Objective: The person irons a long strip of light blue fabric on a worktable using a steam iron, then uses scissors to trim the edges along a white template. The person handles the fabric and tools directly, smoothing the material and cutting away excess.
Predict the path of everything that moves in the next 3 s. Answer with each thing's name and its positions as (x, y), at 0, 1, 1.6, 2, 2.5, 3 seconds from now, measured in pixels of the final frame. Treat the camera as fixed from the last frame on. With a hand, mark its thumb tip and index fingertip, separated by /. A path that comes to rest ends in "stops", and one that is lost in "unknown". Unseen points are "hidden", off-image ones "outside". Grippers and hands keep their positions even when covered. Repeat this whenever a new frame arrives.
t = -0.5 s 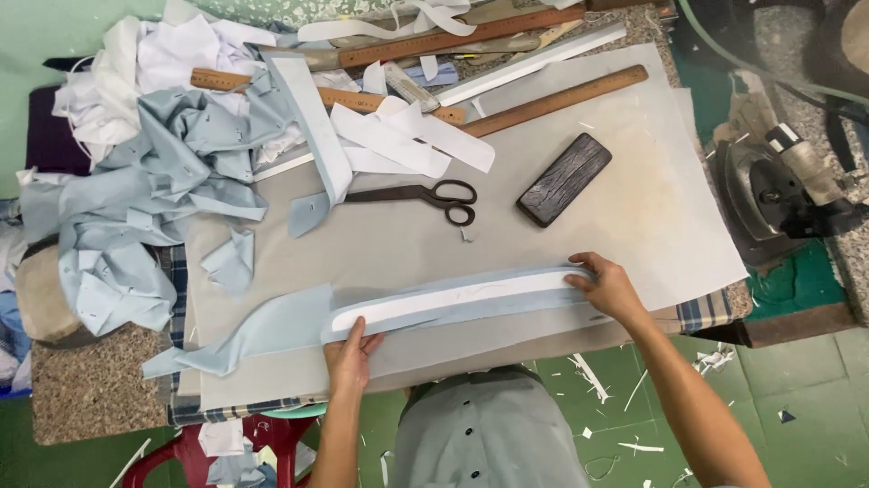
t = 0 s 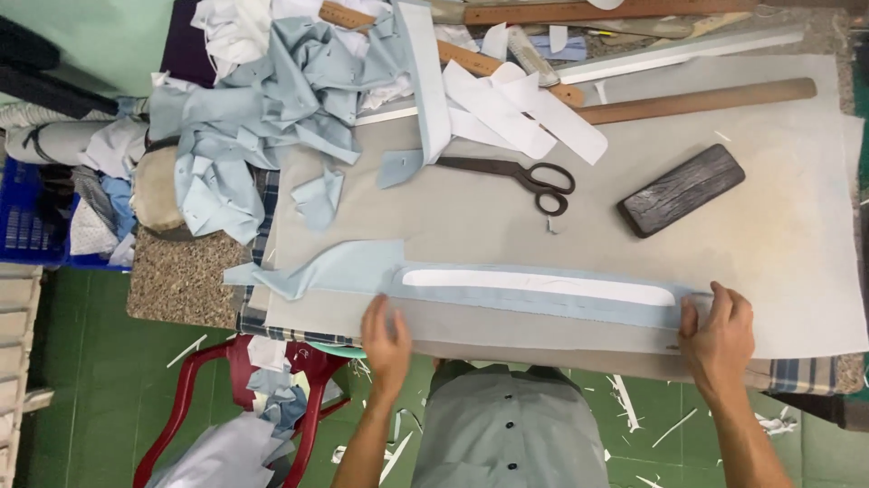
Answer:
long light blue fabric strip with white template: (478, 285) (468, 283) (468, 283) (464, 282) (453, 279) (452, 275)
left hand: (399, 313)/(387, 297) (464, 314)/(436, 280) (457, 312)/(438, 286) (402, 283)/(407, 282) (396, 295)/(401, 280) (402, 308)/(402, 279)
right hand: (685, 302)/(712, 282) (607, 326)/(620, 297) (613, 324)/(627, 299) (508, 313)/(503, 310) (432, 293)/(439, 295) (431, 292)/(439, 294)

